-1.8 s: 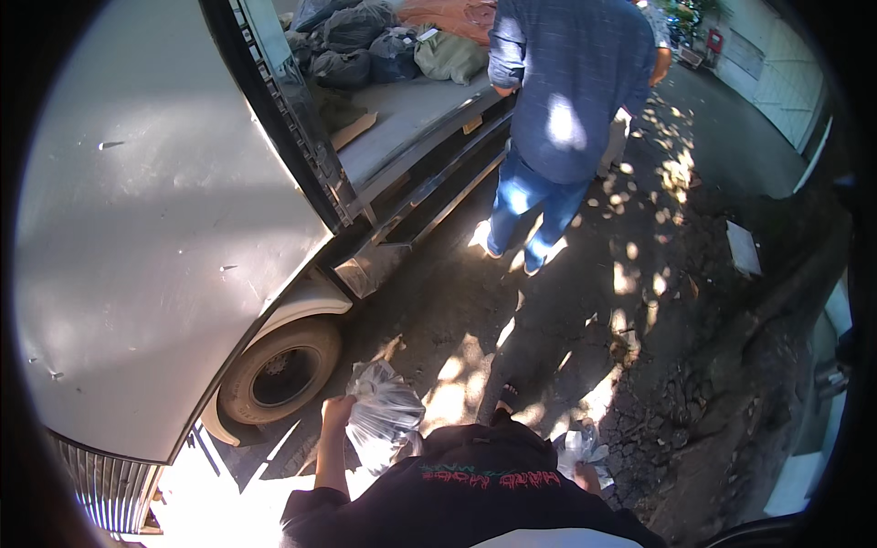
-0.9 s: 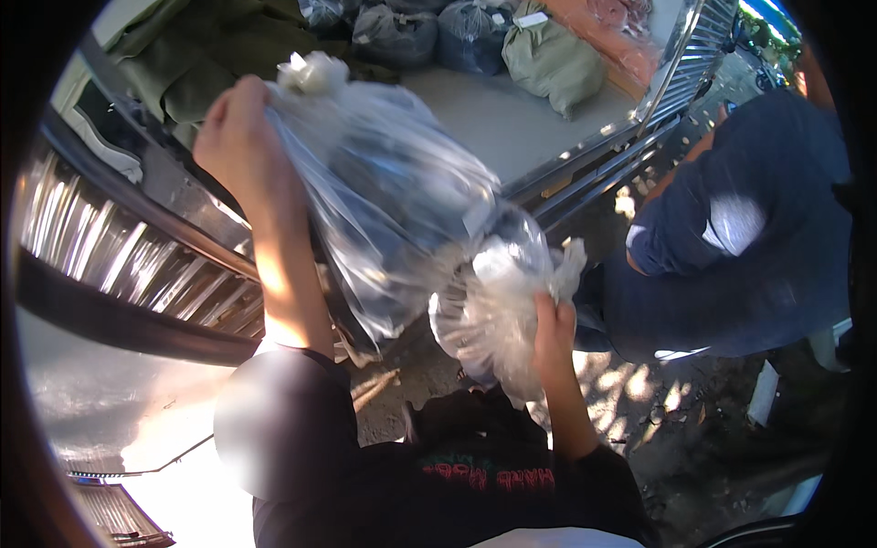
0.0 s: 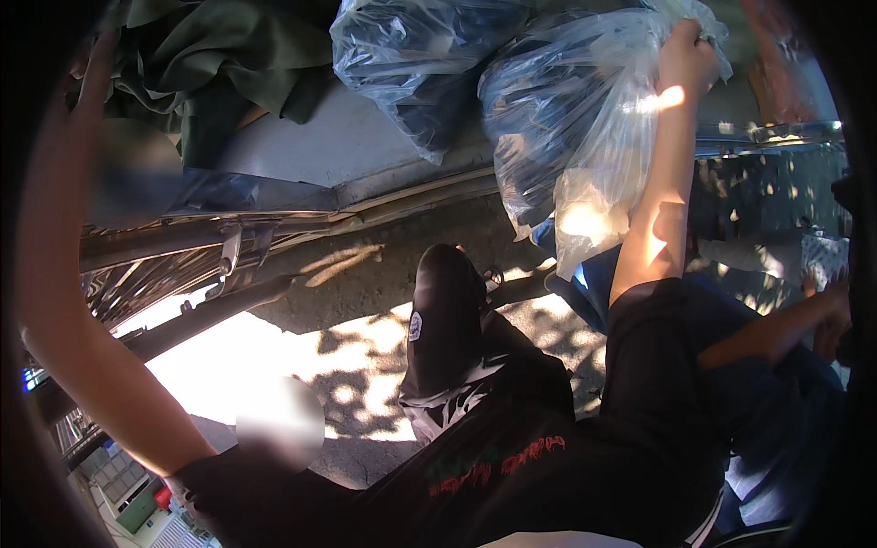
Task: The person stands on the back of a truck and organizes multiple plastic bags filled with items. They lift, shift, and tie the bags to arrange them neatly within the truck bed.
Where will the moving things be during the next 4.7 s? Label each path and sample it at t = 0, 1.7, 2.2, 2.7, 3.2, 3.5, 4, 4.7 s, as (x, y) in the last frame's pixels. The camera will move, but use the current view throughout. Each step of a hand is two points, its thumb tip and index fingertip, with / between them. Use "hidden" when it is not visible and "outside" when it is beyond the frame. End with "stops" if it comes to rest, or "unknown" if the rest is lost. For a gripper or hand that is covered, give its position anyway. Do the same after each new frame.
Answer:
knotted clear bag of dark pieces: (418, 62) (418, 62) (418, 62) (418, 62) (431, 52) (424, 26) outside hidden
clear bag of dark items with small labels: (569, 123) (580, 16) (574, 34) (566, 27) (561, 37) (550, 46) (565, 31) (558, 42)
small cream plastic bag: (589, 212) (671, 57) (668, 74) (660, 68) (652, 81) (637, 97) (655, 72) (648, 78)
right hand: (688, 22)/(672, 42) (607, 3)/(614, 9) (601, 39)/(606, 51) (586, 25)/(593, 22) (576, 40)/(588, 41) (566, 46)/(570, 52) (572, 35)/(578, 32) (576, 44)/(584, 57)

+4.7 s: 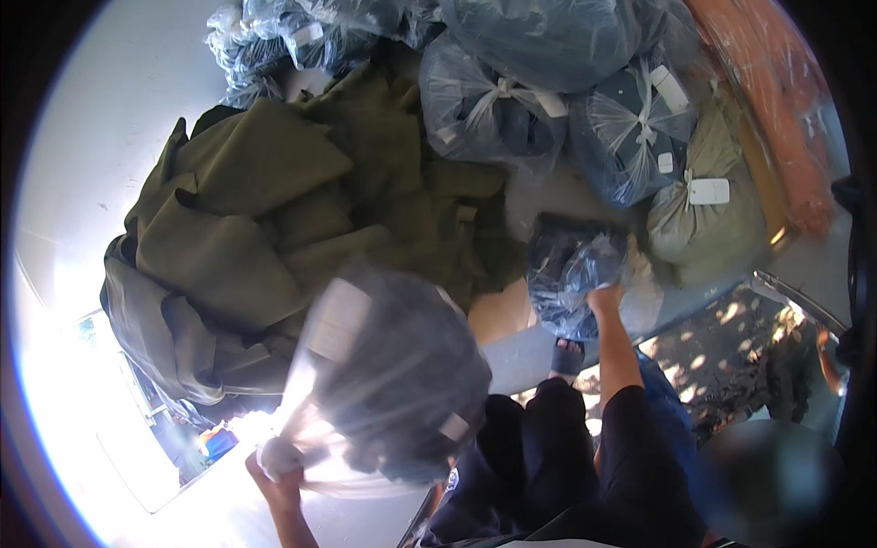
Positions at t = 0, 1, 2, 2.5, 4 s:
knotted clear bag of dark pieces: (391, 377) (339, 298) outside outside (565, 123)
clear bag of dark items with small labels: (578, 274) (736, 224) (698, 65) (727, 66) (723, 71)
small cream plastic bag: (641, 290) (707, 360) (750, 181) (780, 179) (778, 183)
small clear bag of dark parts: hidden hidden (652, 50) (685, 42) hidden
left hand: (289, 451)/(265, 435) (255, 303)/(257, 301) outside (749, 111)/(642, 19) (647, 143)/(617, 148)
right hand: (589, 280)/(597, 277) (778, 278)/(764, 309) (691, 97)/(692, 122) (743, 110)/(749, 129) (731, 124)/(745, 147)

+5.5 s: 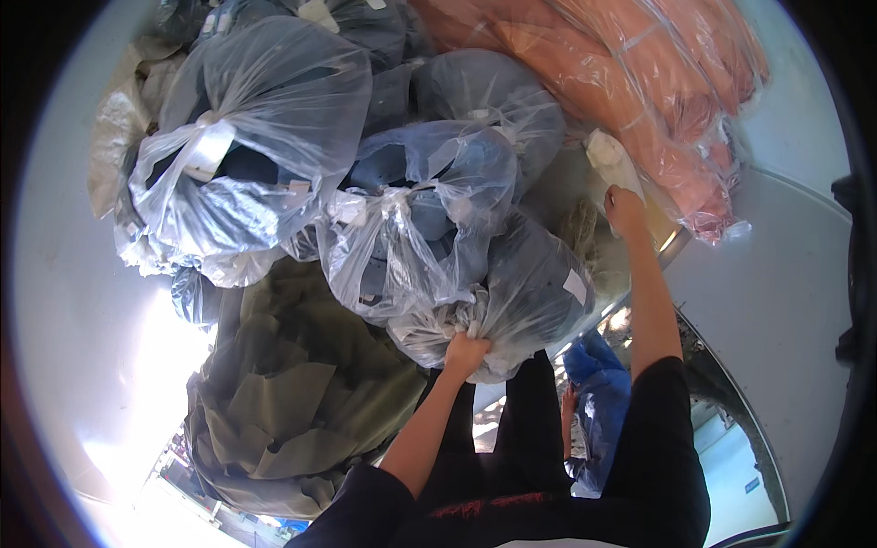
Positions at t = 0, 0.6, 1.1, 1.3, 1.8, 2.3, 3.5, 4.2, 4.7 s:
clear bag of dark items with small labels: (532, 295) (515, 314) (510, 323) (509, 317) (498, 311) (517, 299) (520, 306) (534, 289) (531, 320)
large translucent grey bag of packets: (491, 110) (486, 92) (491, 98) (494, 101) (487, 92) (512, 104) (629, 183) stops
large torn clear bag of blue pieces: (415, 212) (415, 212) (415, 212) (415, 212) (415, 212) (415, 212) (415, 212) (432, 201) (452, 195)
left hand: (484, 345)/(473, 341) (480, 355)/(470, 348) (470, 357)/(465, 351) (467, 357)/(465, 351) (467, 362)/(464, 354) (465, 347)/(457, 341) (454, 346)/(450, 342) (464, 346)/(457, 342) (478, 349)/(467, 345)
right hand: (605, 195)/(609, 193) (496, 138)/(493, 131) (484, 153)/(478, 140) (490, 160)/(486, 147) (474, 136)/(473, 133) (509, 149)/(520, 151) (565, 202)/(575, 173) (394, 267)/(407, 239) (501, 245)/(509, 233)

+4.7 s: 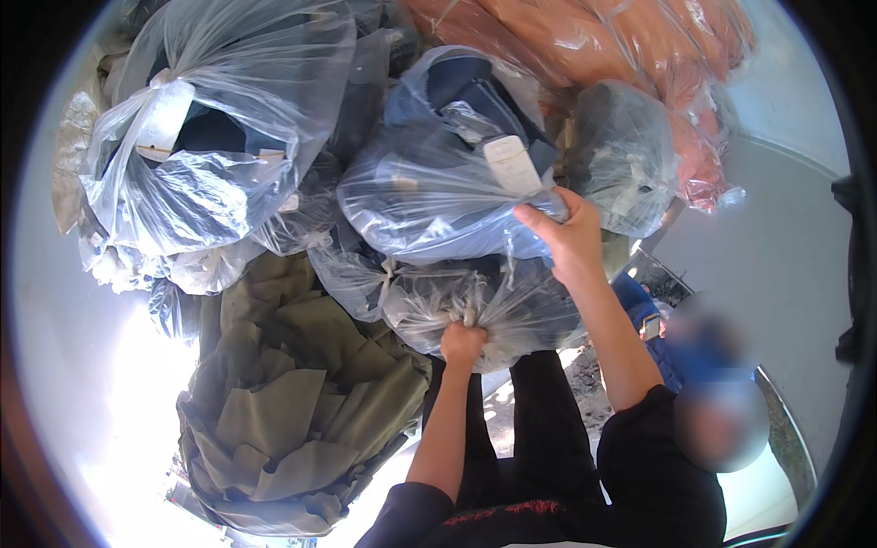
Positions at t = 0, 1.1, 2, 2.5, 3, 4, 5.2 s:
knotted clear bag of dark pieces: (432, 308) (432, 301) (471, 311) stops
clear bag of dark items with small labels: (534, 301) (539, 275) (625, 218) stops
large translucent grey bag of packets: (621, 155) (621, 155) (621, 155) (621, 155) (621, 155) (630, 152) (498, 140)
large torn clear bag of blue pieces: (449, 162) (435, 143) (428, 145) (473, 171) (484, 103) (478, 107) hidden
small clear bag of dark parts: hidden hidden hidden hidden (410, 206) (402, 207) (488, 264)
left hand: (482, 337)/(468, 334) (495, 339)/(471, 335) (462, 197)/(408, 184) (460, 203)/(446, 210) (446, 89)/(422, 89) (412, 211)/(379, 194) (458, 237)/(454, 149)
right hand: (512, 213)/(518, 201) (497, 76)/(512, 78) (496, 65)/(503, 72) (582, 160)/(569, 161) (532, 137)/(522, 153) (665, 176)/(666, 169) (563, 168)/(571, 144)

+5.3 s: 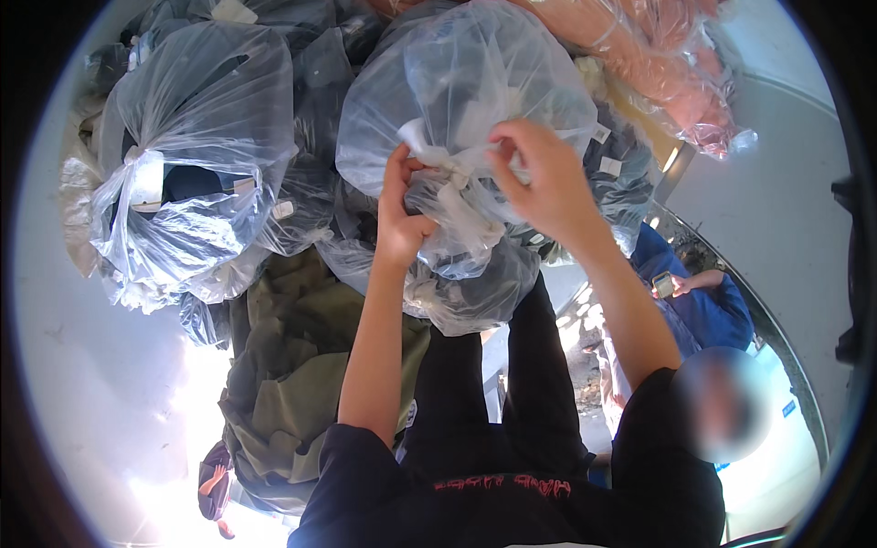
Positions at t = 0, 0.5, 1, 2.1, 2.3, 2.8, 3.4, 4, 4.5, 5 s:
large translucent grey bag of packets: (463, 116) (443, 119) (476, 118) (501, 148) (492, 137) (484, 158) (493, 125) (477, 148) (473, 153) (449, 153)
small clear bag of dark parts: (452, 249) (449, 256) (444, 291) (340, 288) (350, 300) (376, 345) (396, 239) (364, 323) (356, 290) (441, 345)
left hand: (429, 225)/(414, 140) (428, 237)/(427, 180) (440, 247)/(442, 208) (305, 250)/(347, 194) (314, 260)/(356, 197) (370, 299)/(388, 251) (416, 192)/(436, 157) (375, 281)/(383, 259) (362, 247)/(373, 221) (424, 310)/(429, 262)
right hand: (496, 161)/(497, 137) (475, 178)/(468, 163) (486, 193)/(485, 187) (516, 231)/(505, 227) (507, 162)/(496, 150) (603, 192)/(590, 179) (653, 31)/(652, 29) (649, 34)/(649, 28) (553, 256)/(508, 214) (446, 285)/(433, 270)

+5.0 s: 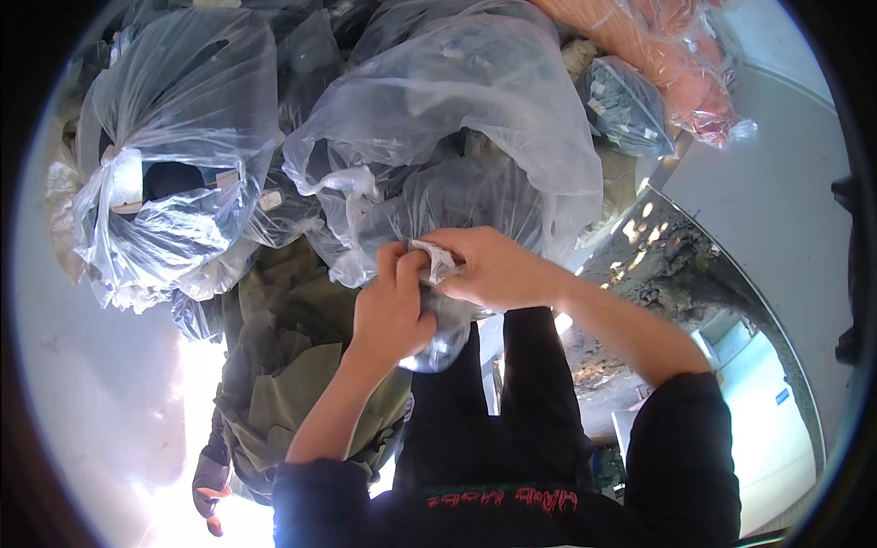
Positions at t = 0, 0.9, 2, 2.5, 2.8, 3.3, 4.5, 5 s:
large translucent grey bag of packets: (445, 137) (432, 190) (456, 191) (459, 183) (441, 195) (449, 218) (447, 153) (435, 192)
small clear bag of dark parts: (438, 340) (430, 366) (415, 386) (407, 381) (405, 376) (412, 376) stops
small clear packet with large white tag: hidden hidden hidden hidden (470, 125) (468, 127) (445, 245) (500, 111)
left hand: (420, 302)/(424, 252) (411, 356)/(413, 333) (393, 382)/(387, 361) (384, 375)/(374, 357) (379, 369)/(373, 352) (391, 367)/(385, 347) (390, 364)/(388, 340) (390, 362)/(387, 339)
right hand: (443, 277)/(428, 261) (492, 83)/(469, 66) (485, 133)/(483, 129) (483, 146)/(480, 143) (476, 88)/(480, 84) (491, 38)/(475, 38) (459, 298)/(456, 290) (566, 107)/(556, 95)

